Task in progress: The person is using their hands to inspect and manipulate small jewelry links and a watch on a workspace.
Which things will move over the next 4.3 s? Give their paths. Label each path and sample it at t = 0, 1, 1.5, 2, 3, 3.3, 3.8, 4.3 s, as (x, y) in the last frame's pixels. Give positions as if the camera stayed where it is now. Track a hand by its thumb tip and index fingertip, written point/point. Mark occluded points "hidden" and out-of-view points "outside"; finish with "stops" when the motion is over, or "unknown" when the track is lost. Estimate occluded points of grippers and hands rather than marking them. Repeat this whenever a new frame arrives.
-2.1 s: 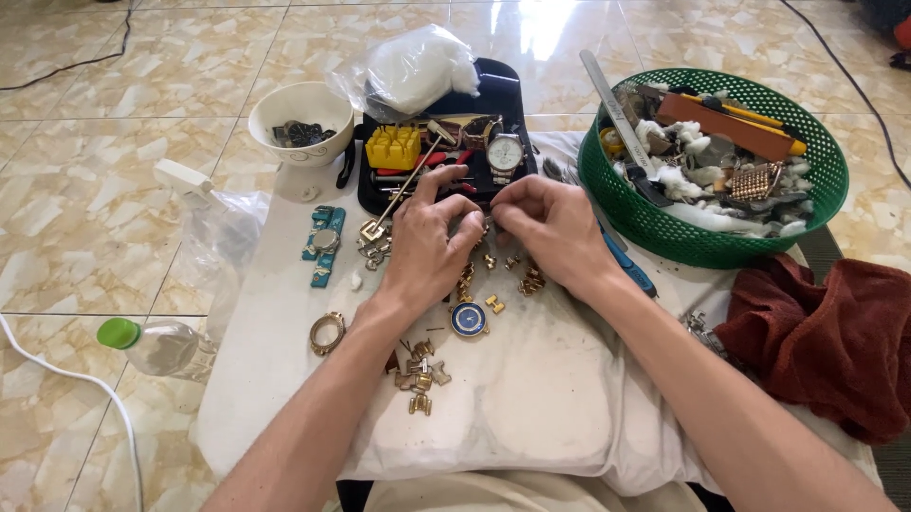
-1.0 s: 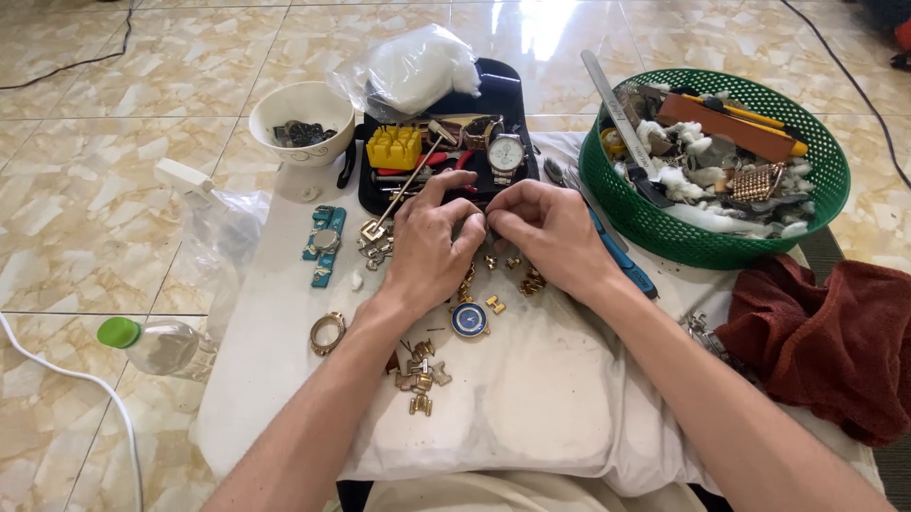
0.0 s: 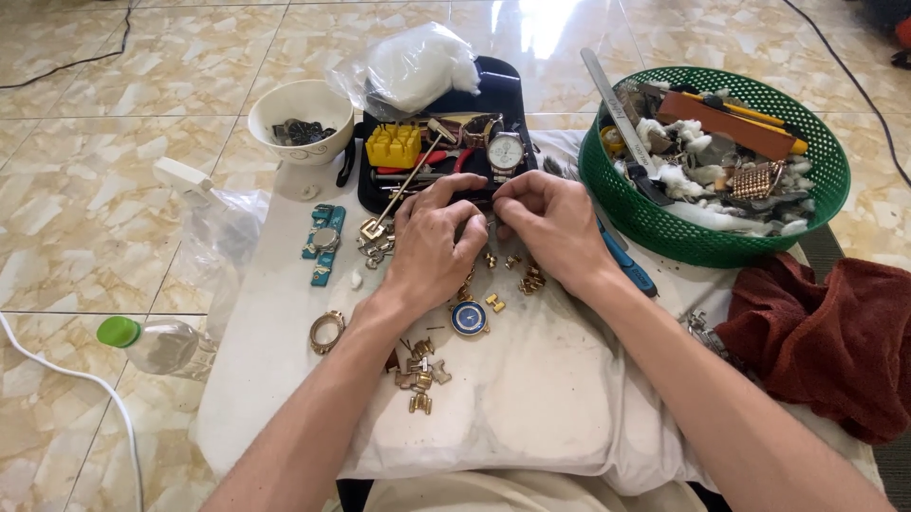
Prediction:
left hand: (480, 222)/(487, 234) (478, 218)/(485, 233) (480, 217)/(485, 232) (480, 216)/(485, 232) (480, 212)/(483, 216) (480, 217)/(481, 217) (480, 219)/(484, 222) (480, 221)/(486, 224)

